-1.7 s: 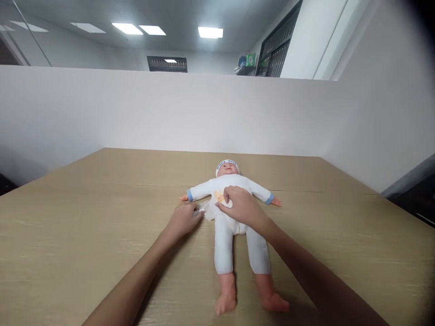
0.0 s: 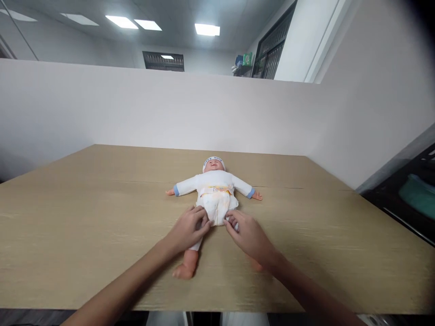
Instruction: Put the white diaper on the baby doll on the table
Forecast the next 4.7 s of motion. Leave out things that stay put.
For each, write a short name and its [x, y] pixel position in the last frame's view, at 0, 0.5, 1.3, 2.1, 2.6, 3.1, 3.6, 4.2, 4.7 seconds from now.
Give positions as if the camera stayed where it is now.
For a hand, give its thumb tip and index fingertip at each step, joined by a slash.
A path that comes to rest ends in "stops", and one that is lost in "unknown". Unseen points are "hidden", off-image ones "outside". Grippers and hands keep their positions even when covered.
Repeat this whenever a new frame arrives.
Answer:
left hand: [213, 222]/[207, 227] [213, 214]/[205, 218] [211, 213]/[205, 209] [211, 207]/[210, 210] [210, 205]/[209, 209] [207, 199]/[209, 208] [206, 197]/[209, 206] [204, 197]/[208, 205] [205, 200]/[206, 209]
right hand: [227, 223]/[226, 224] [223, 218]/[222, 220] [222, 215]/[226, 211] [226, 211]/[226, 214] [224, 211]/[226, 213] [225, 212]/[226, 214] stops

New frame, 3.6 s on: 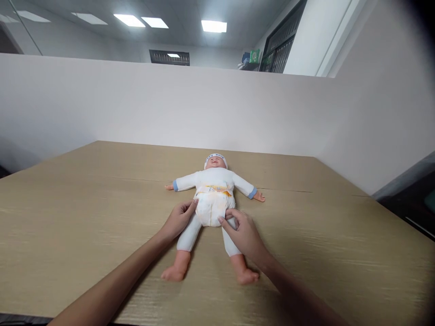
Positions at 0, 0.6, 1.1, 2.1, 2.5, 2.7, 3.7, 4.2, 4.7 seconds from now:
baby doll in white outfit: [215, 194] [215, 194] [215, 194] [215, 194] [214, 194] [215, 195] outside outside outside
white diaper: [213, 206] [214, 206] [214, 206] [213, 205] [213, 205] [213, 205] [213, 205] [213, 205] outside
left hand: [203, 199]/[207, 209] [201, 199]/[206, 207] [202, 203]/[203, 212] [193, 199]/[193, 206] [193, 188]/[190, 178] [194, 186]/[191, 176] outside outside outside
right hand: [222, 218]/[223, 220] [222, 218]/[223, 221] [222, 218]/[222, 221] [238, 203]/[242, 195] [239, 190]/[243, 176] [238, 187]/[242, 175] [270, 271]/[259, 248] outside outside

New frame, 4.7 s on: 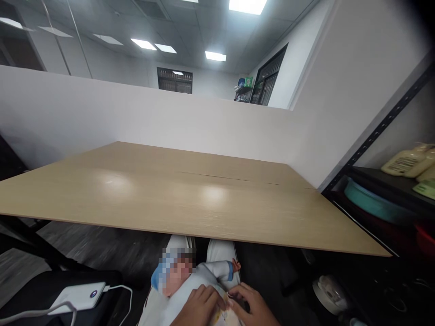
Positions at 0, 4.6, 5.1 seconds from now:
white diaper: [226, 313] [225, 273] [228, 280]
right hand: [231, 300]/[228, 299] [232, 257]/[234, 245] [247, 255]/[241, 255]

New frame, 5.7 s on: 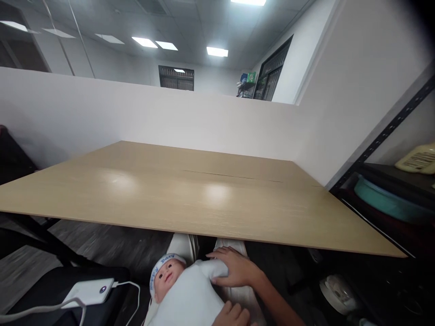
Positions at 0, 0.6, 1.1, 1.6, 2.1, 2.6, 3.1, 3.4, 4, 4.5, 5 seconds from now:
baby doll in white outfit: [192, 304] [181, 299] [219, 254] [215, 249] [214, 231] [215, 225] [217, 199] [218, 185] [218, 172] stops
left hand: [200, 285]/[215, 277] [200, 292]/[207, 272] [186, 250]/[185, 229] [183, 227]/[189, 217] [182, 221]/[187, 212] [177, 218]/[177, 208] [188, 192]/[186, 188] [193, 181]/[190, 178] [196, 169]/[191, 165] stops
right hand: [216, 284]/[207, 258] [206, 276]/[196, 258] [241, 229]/[240, 217] [250, 228]/[243, 217] [251, 227]/[252, 218] [253, 226]/[252, 219] [244, 198]/[245, 196] [241, 184]/[243, 183] [239, 173]/[241, 172] stops

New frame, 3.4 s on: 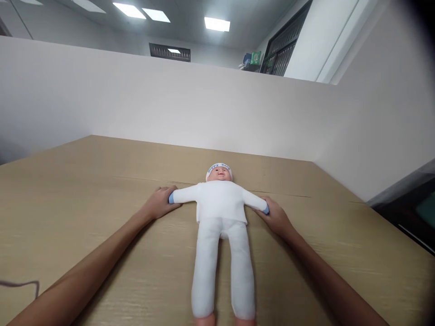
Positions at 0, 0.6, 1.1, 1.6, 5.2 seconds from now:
baby doll in white outfit: [221, 213] [220, 184] [220, 183] [220, 182] [222, 188]
left hand: [182, 202]/[178, 197] [187, 179]/[182, 173] [190, 181]/[185, 171] [188, 179]/[185, 172] outside
right hand: [255, 207]/[257, 202] [249, 185]/[252, 182] [248, 188]/[251, 183] [248, 185]/[250, 181] [208, 323]/[205, 277]

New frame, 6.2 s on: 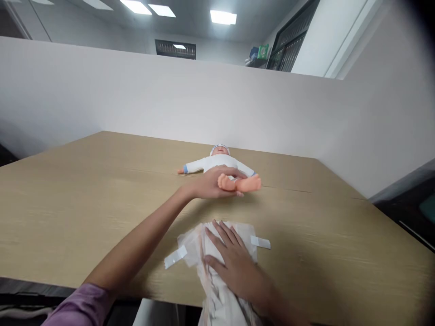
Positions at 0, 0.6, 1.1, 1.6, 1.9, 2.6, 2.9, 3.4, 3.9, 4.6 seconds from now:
baby doll in white outfit: [221, 168] [212, 160] [217, 167] [219, 175] stops
white diaper: [221, 267] [219, 232] [217, 207] [217, 208] [217, 208] [217, 208] [219, 199] [218, 181] [219, 199] [219, 202]
left hand: [241, 194]/[247, 182] [234, 164]/[238, 154] [237, 184]/[240, 173] [198, 219]/[207, 205] [192, 222]/[208, 206] [207, 224]/[211, 206] [207, 200]/[209, 201] [214, 162]/[212, 168] [208, 171]/[207, 173] [238, 195]/[234, 186]

